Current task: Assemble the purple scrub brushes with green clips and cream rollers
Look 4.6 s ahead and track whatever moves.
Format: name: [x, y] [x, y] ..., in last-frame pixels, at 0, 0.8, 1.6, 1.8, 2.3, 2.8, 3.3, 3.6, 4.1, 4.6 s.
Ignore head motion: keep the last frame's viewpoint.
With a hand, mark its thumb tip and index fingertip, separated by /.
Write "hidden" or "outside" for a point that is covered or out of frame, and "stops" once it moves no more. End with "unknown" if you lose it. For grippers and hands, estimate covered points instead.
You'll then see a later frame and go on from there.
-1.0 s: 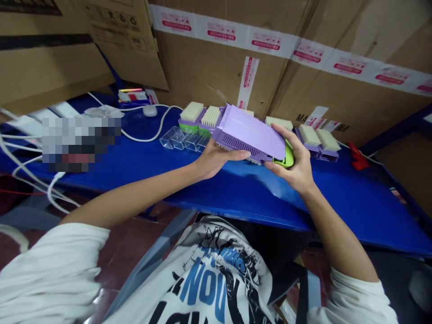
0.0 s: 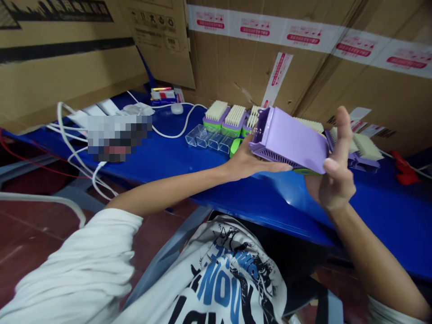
purple scrub brush: [290, 141] [285, 165] [285, 161] [282, 164] [280, 169] [281, 171] [278, 170] [275, 165] [273, 170] [270, 173]
cream roller: hidden [311, 163] [347, 122] [305, 142] [301, 139] [298, 143] [294, 143] [290, 140] [292, 144] [291, 146]
left hand: [298, 168]/[285, 144] [289, 196]/[293, 145] [294, 193]/[290, 122] [295, 198]/[284, 129] [299, 175]/[281, 139] [298, 180]/[279, 141] [300, 181]/[279, 139] [296, 175]/[276, 137] [292, 146]/[316, 135] [289, 142]/[318, 142]
right hand: [322, 163]/[342, 105] [314, 163]/[304, 158] [349, 134]/[356, 115] [313, 148]/[309, 140] [307, 147]/[305, 136] [307, 145]/[304, 136] [304, 136]/[302, 134] [293, 143]/[299, 142] [280, 160]/[298, 145] [279, 159]/[304, 151]

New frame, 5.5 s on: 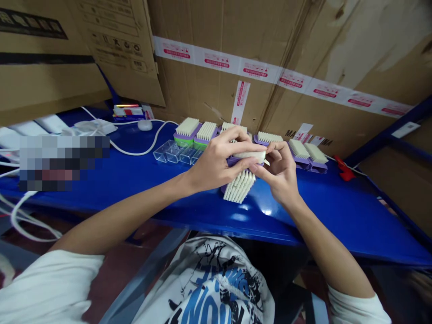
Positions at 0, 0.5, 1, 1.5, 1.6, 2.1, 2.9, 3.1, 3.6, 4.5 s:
purple scrub brush: [240, 182] [248, 182] [248, 184] [243, 185] [243, 183] [246, 180] stops
cream roller: [252, 157] [263, 158] [257, 158] [256, 160] [256, 157] [254, 156] [253, 156] [252, 154] [254, 153] [256, 154]
clear plastic cover: [162, 151] [162, 151] [162, 151] [162, 151] [162, 151] [162, 151] [163, 147] [162, 123] [240, 127] [259, 152]
left hand: [257, 159]/[269, 150] [267, 161]/[278, 151] [260, 159]/[273, 150] [257, 157]/[270, 154] [257, 156]/[271, 152] [210, 107]/[205, 115] [169, 157]/[167, 138] [175, 138]/[170, 109] [238, 131]/[253, 108] [250, 169]/[262, 139]
right hand: [247, 167]/[268, 156] [257, 168]/[276, 158] [252, 170]/[270, 157] [248, 173]/[268, 159] [248, 174]/[268, 159] [255, 166]/[257, 151] [250, 171]/[252, 159] [250, 169]/[250, 154] [254, 171]/[246, 163] [253, 173]/[259, 144]

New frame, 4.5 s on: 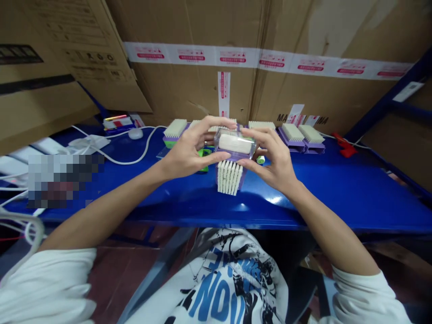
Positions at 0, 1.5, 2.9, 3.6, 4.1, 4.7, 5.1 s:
purple scrub brush: [231, 173] [275, 131] [265, 134] [265, 139] stops
cream roller: [235, 144] [298, 123] hidden hidden hidden hidden hidden
clear plastic cover: [235, 141] [301, 121] hidden hidden hidden hidden hidden
left hand: [231, 160]/[238, 128] [173, 132]/[168, 126] [176, 129]/[169, 124] [180, 130]/[171, 122] stops
right hand: [235, 164]/[236, 133] [289, 125]/[298, 114] [272, 147]/[275, 136] unknown

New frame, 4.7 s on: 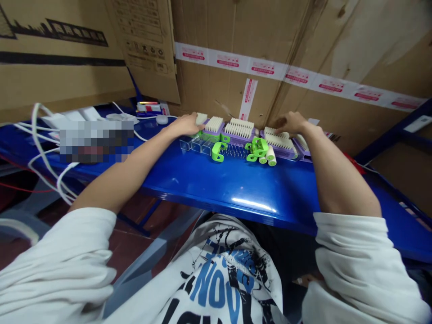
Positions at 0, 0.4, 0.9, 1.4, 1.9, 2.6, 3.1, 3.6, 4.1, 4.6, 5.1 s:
purple scrub brush: [271, 131] [271, 131] [275, 132] [275, 125] [271, 89] [230, 103] [217, 99] [199, 91] [222, 110] [245, 129] [252, 132]
green spring clip: [260, 146] [260, 146] [260, 146] [260, 146] [260, 146] [260, 146] [261, 147] [290, 109] [284, 114] [265, 131] [270, 139]
left hand: [205, 126]/[197, 116] [204, 124]/[196, 117] [205, 124]/[196, 115] [205, 125]/[196, 116] [220, 109]/[210, 94] [229, 112]/[229, 99] [218, 99]/[222, 98] [204, 86]/[204, 77] [229, 132]/[224, 87] [246, 150]/[252, 112] [249, 145]/[260, 116]
right hand: [276, 133]/[273, 125] [280, 135]/[274, 127] [274, 134]/[265, 125] [273, 127]/[270, 114] [276, 81]/[277, 66] [260, 108]/[261, 92] [254, 157]/[252, 137] [270, 125]/[287, 87] [265, 129]/[280, 89] [247, 146]/[255, 105] [245, 148]/[255, 109]

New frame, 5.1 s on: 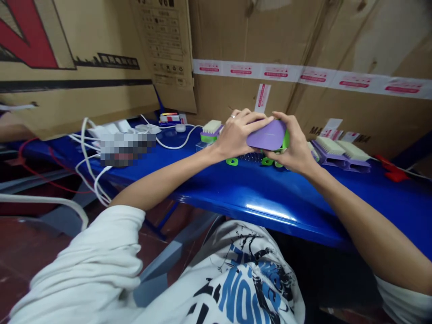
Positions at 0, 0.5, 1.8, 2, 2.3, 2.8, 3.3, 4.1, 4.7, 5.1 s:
purple scrub brush: [266, 135] [266, 134] [250, 109] [254, 117] [271, 131] [268, 160] [267, 165] [262, 163] stops
green spring clip: [285, 141] [273, 150] [229, 121] [237, 133] hidden hidden hidden hidden hidden hidden
cream roller: hidden hidden [293, 133] [291, 124] [314, 118] [298, 122] [287, 137] [276, 134] [269, 129] [273, 132]
left hand: [262, 149]/[273, 119] [258, 144]/[271, 117] [240, 112]/[238, 107] [248, 128]/[242, 110] [270, 159]/[254, 125] [276, 172]/[270, 134] [280, 175]/[270, 129] [279, 167]/[267, 126] [281, 134]/[289, 120] [283, 139]/[284, 131]
right hand: [258, 152]/[268, 112] [255, 152]/[279, 102] [287, 135]/[282, 126] [290, 120]/[288, 114] [297, 119]/[309, 105] [288, 125]/[281, 109] [275, 140]/[274, 130] [268, 128]/[266, 124] [265, 138]/[280, 116] [265, 150]/[290, 128]

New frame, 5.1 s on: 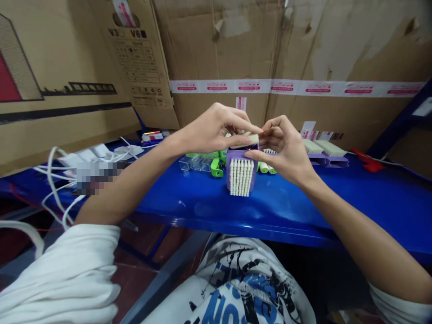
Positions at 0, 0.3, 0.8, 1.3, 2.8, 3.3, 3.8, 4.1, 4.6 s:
clear plastic cover: [186, 164] [186, 164] [186, 164] [186, 164] [186, 164] [184, 166] [178, 149] [202, 121] [240, 118]
left hand: [257, 145]/[259, 138] [254, 149]/[260, 146] [255, 149]/[255, 142] [256, 144]/[256, 142] [236, 124]/[235, 134] [204, 157]/[203, 149] [183, 158]/[190, 149] [207, 136]/[212, 109] [250, 138]/[247, 113]
right hand: [242, 158]/[264, 134] [244, 158]/[260, 142] [248, 159]/[262, 145] [248, 159]/[262, 144] [248, 153]/[246, 140] [247, 158]/[243, 140] [247, 158]/[242, 139] [248, 157]/[243, 134] [246, 158]/[249, 117]

